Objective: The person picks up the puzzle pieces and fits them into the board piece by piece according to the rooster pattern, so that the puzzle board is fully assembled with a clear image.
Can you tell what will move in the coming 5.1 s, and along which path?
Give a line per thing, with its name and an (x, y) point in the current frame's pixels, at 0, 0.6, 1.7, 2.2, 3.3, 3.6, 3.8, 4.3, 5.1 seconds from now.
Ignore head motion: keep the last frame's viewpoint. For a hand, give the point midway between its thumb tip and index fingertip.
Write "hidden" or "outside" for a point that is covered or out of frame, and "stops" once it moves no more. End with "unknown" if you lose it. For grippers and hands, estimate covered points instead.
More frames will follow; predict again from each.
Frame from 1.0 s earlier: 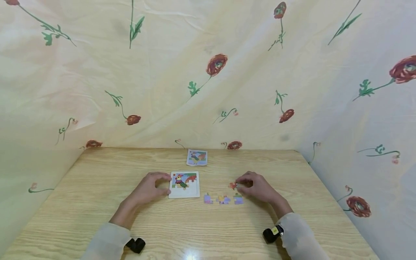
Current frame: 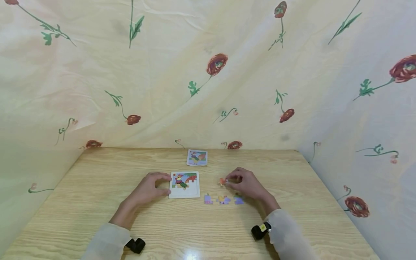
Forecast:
orange and green puzzle piece: (223, 181) (204, 179) (192, 181) stops
right hand: (233, 183) (214, 181) (202, 184) (201, 183) (197, 184) (208, 185) (215, 190) (217, 199) (216, 199)

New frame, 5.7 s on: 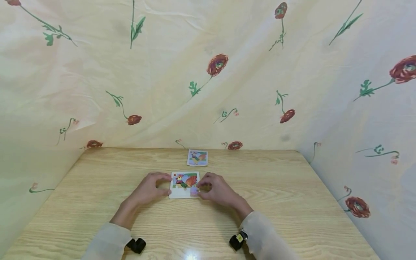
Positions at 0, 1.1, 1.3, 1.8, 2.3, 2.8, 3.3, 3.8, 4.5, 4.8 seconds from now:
purple corner puzzle piece: (194, 191) (176, 191) stops
yellow and purple puzzle piece: (224, 201) (224, 201) (224, 201) (224, 201) (224, 201) (224, 201) (224, 201) (224, 201) (223, 200) (218, 195)
right hand: (203, 192) (185, 192) (185, 192) (183, 190) (183, 190) (205, 190) (228, 194) (233, 200) (232, 200) (227, 196)

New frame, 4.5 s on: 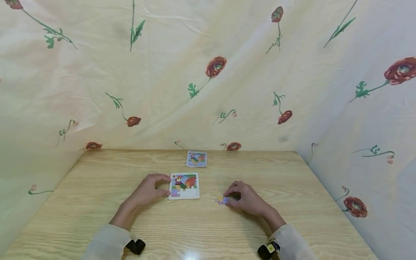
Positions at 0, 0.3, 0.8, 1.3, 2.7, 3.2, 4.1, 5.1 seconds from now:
yellow and purple puzzle piece: (222, 200) (217, 196) (201, 189) (189, 190) (182, 191) stops
right hand: (231, 200) (226, 196) (210, 190) (198, 192) (189, 192) (188, 193) (221, 190) (246, 202)

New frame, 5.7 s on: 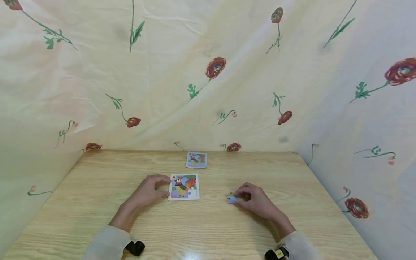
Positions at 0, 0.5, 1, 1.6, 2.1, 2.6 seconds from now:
purple and green corner puzzle piece: (231, 199) (212, 195) (197, 191) (193, 193) stops
right hand: (240, 200) (221, 196) (206, 192) (202, 193) (201, 193) (198, 192)

